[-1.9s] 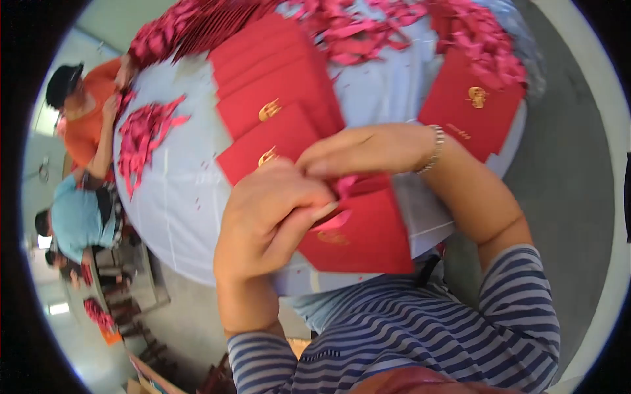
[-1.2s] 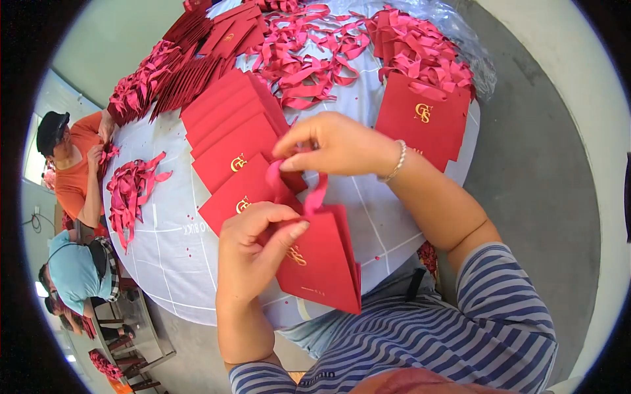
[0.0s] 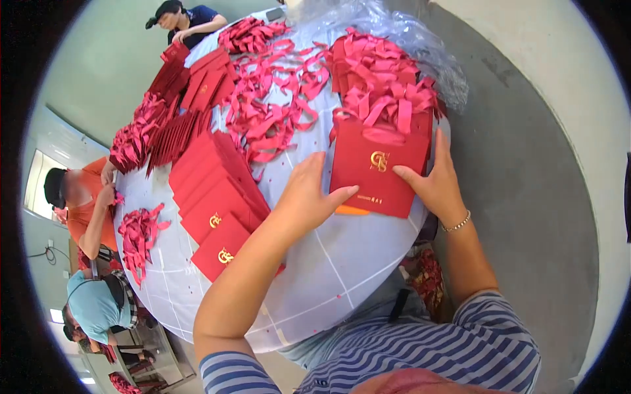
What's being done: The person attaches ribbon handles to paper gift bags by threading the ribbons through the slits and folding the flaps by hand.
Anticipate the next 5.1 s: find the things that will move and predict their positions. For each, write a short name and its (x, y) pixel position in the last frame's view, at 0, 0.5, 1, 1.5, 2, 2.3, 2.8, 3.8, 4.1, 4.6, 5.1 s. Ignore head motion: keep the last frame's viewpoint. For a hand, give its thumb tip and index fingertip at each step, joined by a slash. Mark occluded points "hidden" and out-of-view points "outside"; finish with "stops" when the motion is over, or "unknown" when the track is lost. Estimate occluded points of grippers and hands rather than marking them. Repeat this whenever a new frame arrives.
red paper gift bag: (378, 169) (375, 117) (372, 74) (376, 84) (374, 82) stops
stack of red gift bags with ribbon handles: (381, 133) (373, 93) (373, 70) (378, 92) (374, 80) (372, 73) (367, 61) stops
small orange tool: (350, 211) (350, 211) (350, 211) (351, 173) (463, 176) (433, 212) hidden hidden hidden hidden hidden
red paper gift bag: (225, 254) (225, 254) (225, 254) (225, 254) (225, 254) (225, 254) (225, 254) (232, 289) (241, 276) (265, 254) (255, 262)
left hand: (345, 188)/(326, 153) (369, 113)/(347, 102) (367, 66)/(337, 55) (355, 93)/(328, 80) (298, 170)/(301, 155) (242, 208)/(248, 192) (220, 237)/(209, 226) (221, 250)/(208, 243) (224, 253)/(214, 246) (252, 237)/(245, 232) (250, 242)/(243, 231)
right hand: (396, 170)/(439, 129) (384, 102)/(412, 78) (381, 55)/(397, 44) (354, 179)/(353, 157) (464, 179)/(460, 177) (439, 210)/(439, 211) (463, 172)/(460, 175) (232, 242)/(222, 233) (240, 239)/(233, 228) (282, 131)/(278, 126) (335, 158)/(337, 145)

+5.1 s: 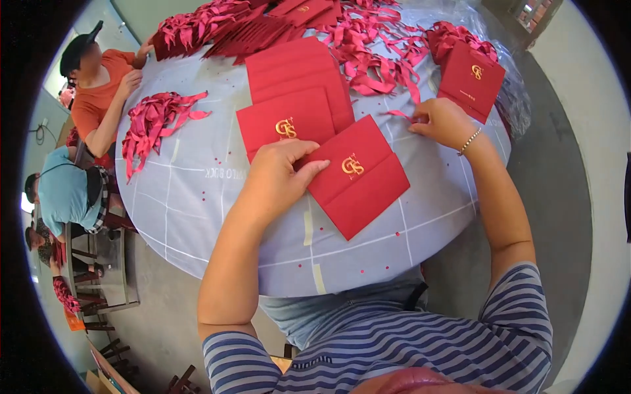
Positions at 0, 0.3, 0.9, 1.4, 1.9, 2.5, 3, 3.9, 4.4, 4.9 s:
red paper gift bag: (356, 177) (355, 177) (345, 178) (340, 181) (338, 183) (335, 188) (343, 185) (340, 182) (342, 184) (337, 188)
pink satin ribbon: (406, 106) (396, 112) (366, 115) (378, 112) (383, 119) hidden hidden (379, 108) (381, 112) (381, 120)
left hand: (323, 163)/(316, 150) (318, 163)/(312, 146) (309, 166)/(310, 141) (305, 172)/(310, 145) (306, 166)/(310, 144) (320, 160)/(324, 147) (322, 156)/(324, 144) (308, 165)/(314, 145) (300, 170)/(311, 146) (306, 166)/(314, 152)
right hand: (416, 127)/(421, 117) (394, 122)/(390, 107) (335, 125)/(332, 119) (330, 157)/(328, 151) (325, 154)/(325, 150) (334, 148)/(334, 147) (340, 145)/(339, 142) (329, 148)/(329, 143) (332, 149)/(333, 145) (329, 159)/(330, 158)

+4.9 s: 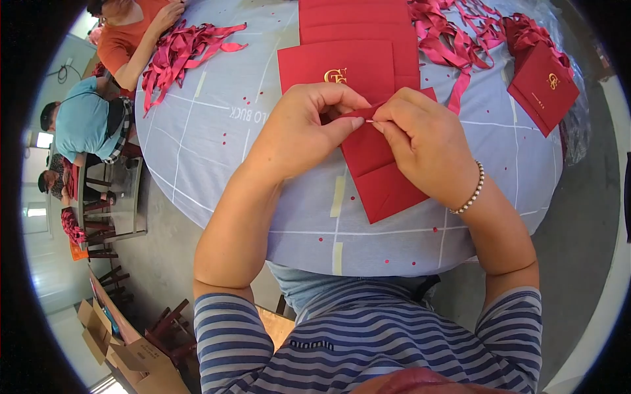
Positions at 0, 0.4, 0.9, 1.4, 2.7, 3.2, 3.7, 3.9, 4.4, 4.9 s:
red paper gift bag: (385, 161) (377, 157) (391, 149) (406, 153) (385, 151) (378, 153) (390, 154) (392, 153) (392, 160) (374, 164)
pink satin ribbon: (456, 97) (452, 100) (460, 90) (420, 120) (376, 132) (398, 103) (448, 84) (442, 77) (435, 94) (415, 136)
left hand: (352, 125)/(366, 111) (358, 120)/(364, 108) (358, 123)/(367, 105) (375, 130)/(378, 101) (355, 96)/(351, 88) (367, 106)/(368, 87) (381, 114)/(382, 98) (383, 116)/(384, 106) (395, 130)/(388, 110) (372, 121)/(365, 104)
right hand: (384, 124)/(385, 124) (381, 125)/(381, 120) (388, 128)/(387, 120) (406, 120)/(421, 115) (439, 149)/(438, 136) (458, 80)/(460, 77) (497, 66)/(493, 54) (489, 50)/(480, 35) (471, 61)/(461, 42) (441, 69)/(434, 57)

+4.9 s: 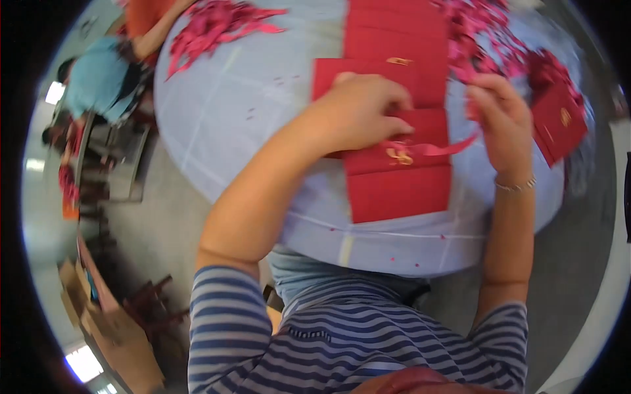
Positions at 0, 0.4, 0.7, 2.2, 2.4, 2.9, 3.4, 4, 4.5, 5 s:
red paper gift bag: (397, 167) (394, 175) (394, 174) (412, 203) (414, 204) (415, 211) (435, 211) (442, 166) (435, 175) (421, 172)
pink satin ribbon: (439, 150) (426, 172) (426, 171) (432, 209) (439, 165) (429, 172) (481, 128) (429, 133) stops
pink satin ribbon: hidden hidden hidden hidden hidden hidden hidden (478, 86) (511, 100) (504, 124)
left hand: (404, 128)/(399, 111) (402, 133)/(399, 124) (401, 132)/(399, 123) (422, 180)/(430, 175) (420, 187)/(430, 178) (425, 180)/(425, 175) (429, 171)/(428, 162) (399, 116)/(398, 110) (398, 151)/(405, 131) (385, 131)/(395, 120)
right hand: (474, 94)/(469, 82) (441, 134)/(442, 127) (439, 131)/(441, 127) (441, 157)/(441, 163) (455, 106)/(446, 114) (422, 133)/(409, 136) (510, 94)/(485, 80) (480, 96)/(486, 88) (542, 86)/(543, 75) (522, 93)/(530, 84)

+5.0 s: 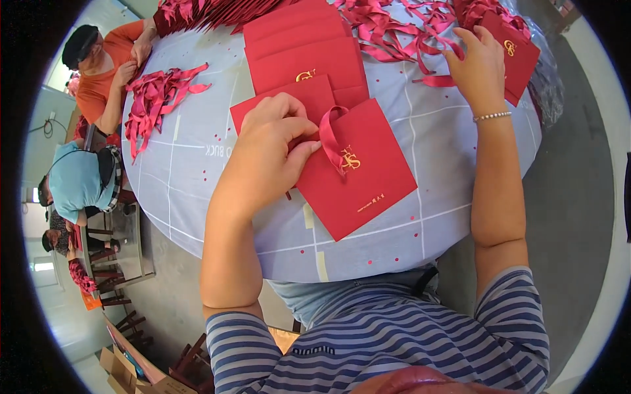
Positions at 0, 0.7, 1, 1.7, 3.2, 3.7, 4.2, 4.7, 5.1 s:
red paper gift bag: (355, 169) (352, 168) (353, 169) (357, 177) (374, 174) (382, 171) (371, 173) (367, 177) (365, 178)
pink satin ribbon: (439, 80) (431, 58) (415, 75) (416, 94) (388, 113) (413, 83) (413, 86) (414, 92) (414, 92)
left hand: (309, 145)/(312, 131) (313, 139)/(309, 130) (315, 149)/(313, 132) (319, 151)/(322, 137) (324, 152)/(322, 144) (334, 159)/(336, 154) (323, 149)/(330, 143) (326, 146)/(332, 142) (326, 144)/(331, 140)
right hand: (443, 40)/(448, 27) (437, 89)/(430, 84) (415, 93)/(412, 86) (355, 146)/(357, 137) (361, 124)/(363, 113) (362, 124)/(361, 114) (361, 137)/(354, 132) (354, 147)/(350, 138) (356, 142)/(355, 136)

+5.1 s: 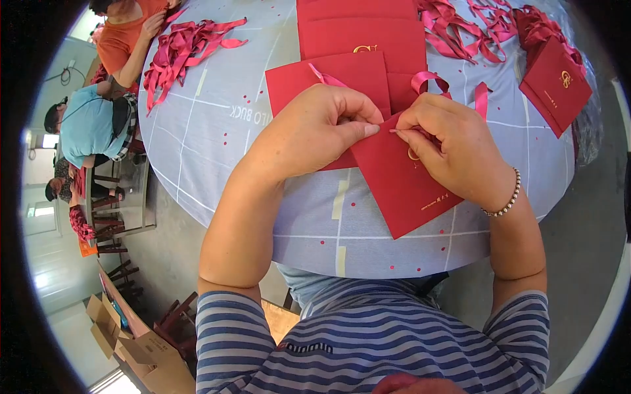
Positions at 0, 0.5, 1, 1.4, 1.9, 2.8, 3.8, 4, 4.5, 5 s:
red paper gift bag: (409, 177) (407, 177) (411, 167) (424, 179) (410, 204) (422, 207) (411, 184) (412, 182) (386, 189) (381, 193)
pink satin ribbon: (481, 100) (481, 114) (483, 122) (424, 135) (431, 166) (394, 165) (414, 148) (416, 150) (406, 145) (409, 150)
left hand: (374, 131)/(379, 127) (372, 133)/(378, 129) (369, 136)/(376, 129) (378, 149)/(389, 134) (367, 169)/(390, 159) (342, 145)/(355, 139) (390, 139)/(391, 129) (386, 141)/(386, 129) (376, 136)/(386, 123) (371, 152)/(386, 132)
right hand: (408, 136)/(407, 130) (396, 148)/(399, 141) (396, 152)/(395, 138) (414, 142)/(414, 121) (405, 172)/(416, 163) (419, 211)/(439, 183) (453, 108)/(465, 113) (461, 102)/(460, 96) (455, 111)/(457, 112) (451, 115)/(448, 109)

